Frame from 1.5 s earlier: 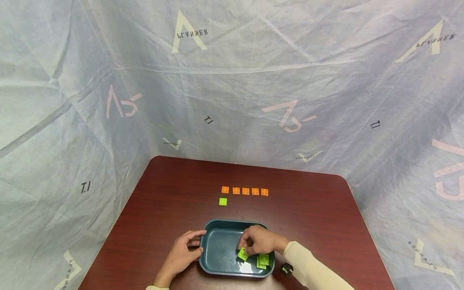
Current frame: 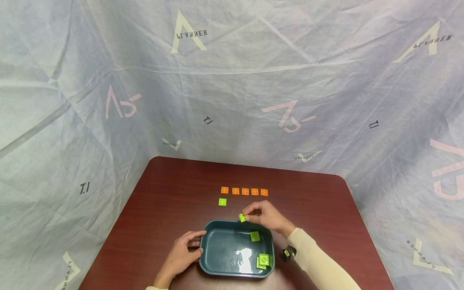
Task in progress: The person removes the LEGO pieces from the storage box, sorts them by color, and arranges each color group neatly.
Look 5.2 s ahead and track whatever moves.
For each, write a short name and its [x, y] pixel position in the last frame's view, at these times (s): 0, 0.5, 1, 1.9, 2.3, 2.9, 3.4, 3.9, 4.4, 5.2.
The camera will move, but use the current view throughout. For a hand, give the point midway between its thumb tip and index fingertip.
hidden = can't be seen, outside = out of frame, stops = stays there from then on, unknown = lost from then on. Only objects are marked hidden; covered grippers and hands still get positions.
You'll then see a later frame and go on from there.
lime green square LEGO plate: [242, 217] [243, 206] [240, 202] [237, 203] stops
right hand: [244, 219] [245, 208] [241, 205] [239, 205] [238, 206] [236, 205] [240, 201] [244, 202] [245, 215] [249, 245]

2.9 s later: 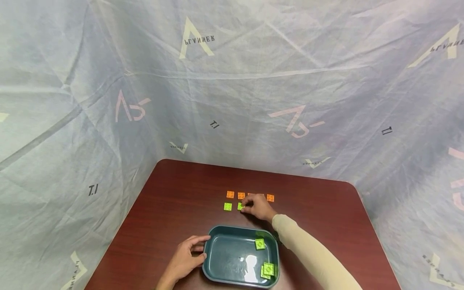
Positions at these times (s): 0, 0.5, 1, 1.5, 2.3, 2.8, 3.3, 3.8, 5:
lime green square LEGO plate: [268, 268] [268, 268] [268, 268] [268, 268] [268, 268] [268, 268] [269, 270] [269, 274] [255, 258]
right hand: [242, 209] [245, 206] [250, 207] [250, 220] [254, 252] [257, 263] [261, 273] [265, 273] [254, 256]

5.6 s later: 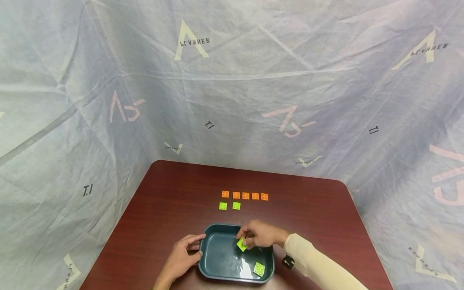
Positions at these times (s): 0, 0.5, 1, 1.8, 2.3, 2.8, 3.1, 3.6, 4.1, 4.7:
lime green square LEGO plate: [242, 244] [242, 235] [245, 227] [248, 211] [249, 208] stops
right hand: [241, 243] [241, 238] [244, 230] [249, 213] [250, 207] [249, 206] [248, 206] [248, 206] [249, 205] [254, 205]

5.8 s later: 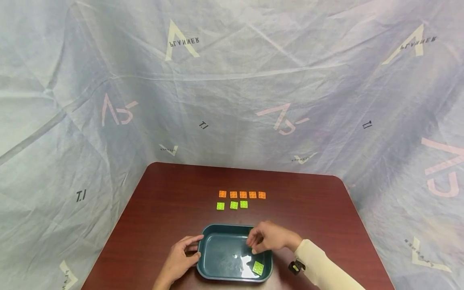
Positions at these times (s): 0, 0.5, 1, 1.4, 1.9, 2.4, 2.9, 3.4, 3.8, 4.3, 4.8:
lime green square LEGO plate: [258, 268] [258, 270] [259, 272] [260, 273] [260, 273] [260, 275] [252, 267] [245, 256] [244, 242] [245, 231] [250, 216]
right hand: [251, 250] [249, 268] [251, 272] [253, 275] [254, 275] [255, 275] [250, 265] [244, 257] [244, 244] [246, 232] [252, 218]

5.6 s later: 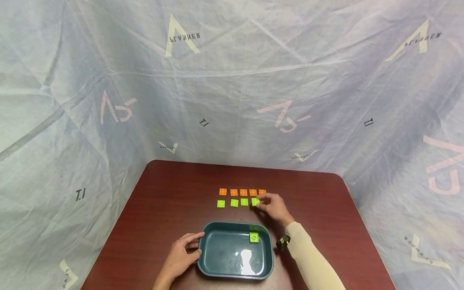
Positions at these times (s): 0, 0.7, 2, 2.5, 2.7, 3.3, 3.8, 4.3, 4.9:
right hand: [257, 203] [256, 203] [262, 200] [264, 204] [263, 206] [253, 228] [249, 241] stops

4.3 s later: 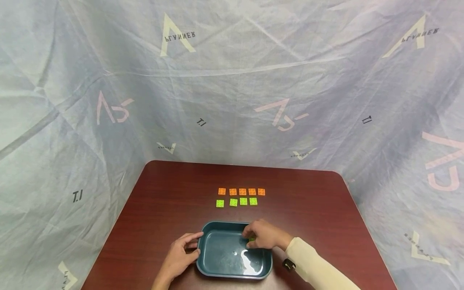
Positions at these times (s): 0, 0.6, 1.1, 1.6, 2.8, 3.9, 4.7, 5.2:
lime green square LEGO plate: [252, 239] [253, 240] [257, 250] [258, 255] [261, 269] [246, 249] [247, 231] [254, 217]
right hand: [246, 243] [245, 241] [247, 243] [250, 254] [260, 267] [247, 249] [247, 231] [256, 218]

